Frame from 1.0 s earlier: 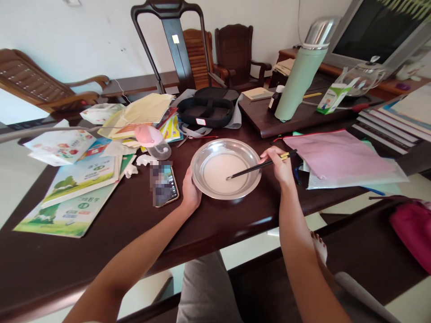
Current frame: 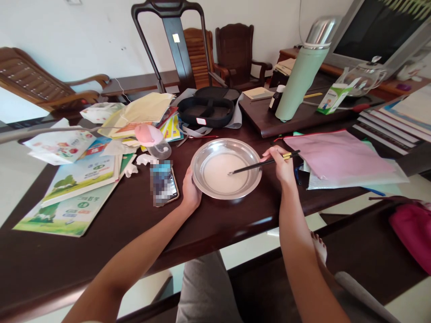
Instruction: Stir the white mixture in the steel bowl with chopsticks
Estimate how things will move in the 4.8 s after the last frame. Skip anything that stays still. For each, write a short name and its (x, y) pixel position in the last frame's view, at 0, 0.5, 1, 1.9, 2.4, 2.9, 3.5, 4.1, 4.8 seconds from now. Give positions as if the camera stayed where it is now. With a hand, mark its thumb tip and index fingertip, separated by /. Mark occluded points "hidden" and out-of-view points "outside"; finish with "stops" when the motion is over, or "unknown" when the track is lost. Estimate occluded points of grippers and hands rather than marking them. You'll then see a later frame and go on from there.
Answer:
pair of black chopsticks with gold bands: (265, 163) (255, 165) (263, 160) (260, 167) (259, 162) (265, 163) (261, 161) (257, 165) (259, 165)

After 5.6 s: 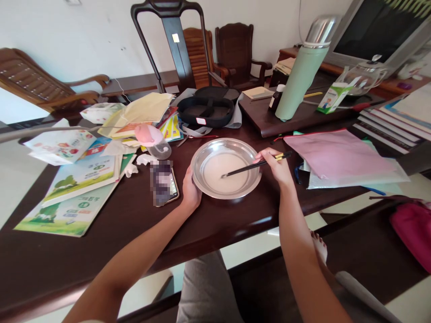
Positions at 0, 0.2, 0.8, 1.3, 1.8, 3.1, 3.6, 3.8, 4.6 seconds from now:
pair of black chopsticks with gold bands: (256, 165) (265, 163) (259, 161) (265, 163) (255, 165) (265, 161) (266, 163) (255, 162) (256, 165)
right hand: (262, 149)/(258, 159) (269, 145)/(262, 157) (263, 148)/(259, 158) (269, 146)/(262, 157) (260, 151)/(256, 160) (269, 145)/(263, 156) (271, 145)/(265, 157) (259, 151)/(256, 160) (260, 151)/(256, 160)

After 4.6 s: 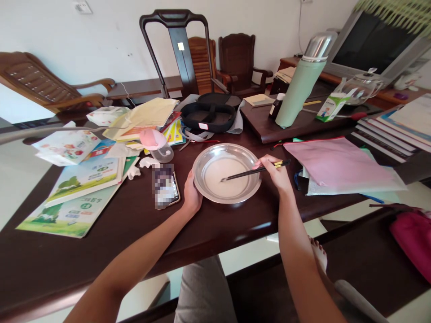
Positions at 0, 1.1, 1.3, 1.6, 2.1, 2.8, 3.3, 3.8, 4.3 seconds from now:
pair of black chopsticks with gold bands: (256, 170) (257, 171) (265, 167) (260, 167) (264, 170) (265, 169) (257, 173) (259, 167) (263, 170)
right hand: (261, 157)/(257, 165) (262, 156)/(258, 165) (268, 152)/(263, 162) (264, 154)/(259, 164) (268, 152)/(263, 164) (269, 151)/(263, 163) (262, 156)/(258, 166) (265, 154)/(259, 163) (267, 153)/(262, 164)

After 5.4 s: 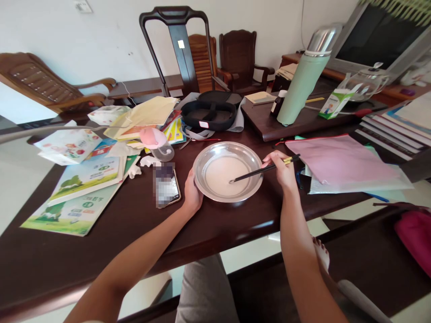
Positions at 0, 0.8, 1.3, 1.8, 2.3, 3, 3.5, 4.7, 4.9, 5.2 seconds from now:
pair of black chopsticks with gold bands: (265, 169) (259, 170) (260, 166) (268, 166) (259, 170) (262, 169) (256, 168) (261, 165) (261, 171) (268, 168)
right hand: (269, 150)/(263, 162) (264, 154)/(260, 164) (265, 153)/(260, 162) (273, 149)/(266, 161) (264, 154)/(260, 164) (266, 153)/(261, 162) (260, 157)/(257, 160) (266, 152)/(261, 161) (265, 153)/(260, 163) (272, 150)/(265, 161)

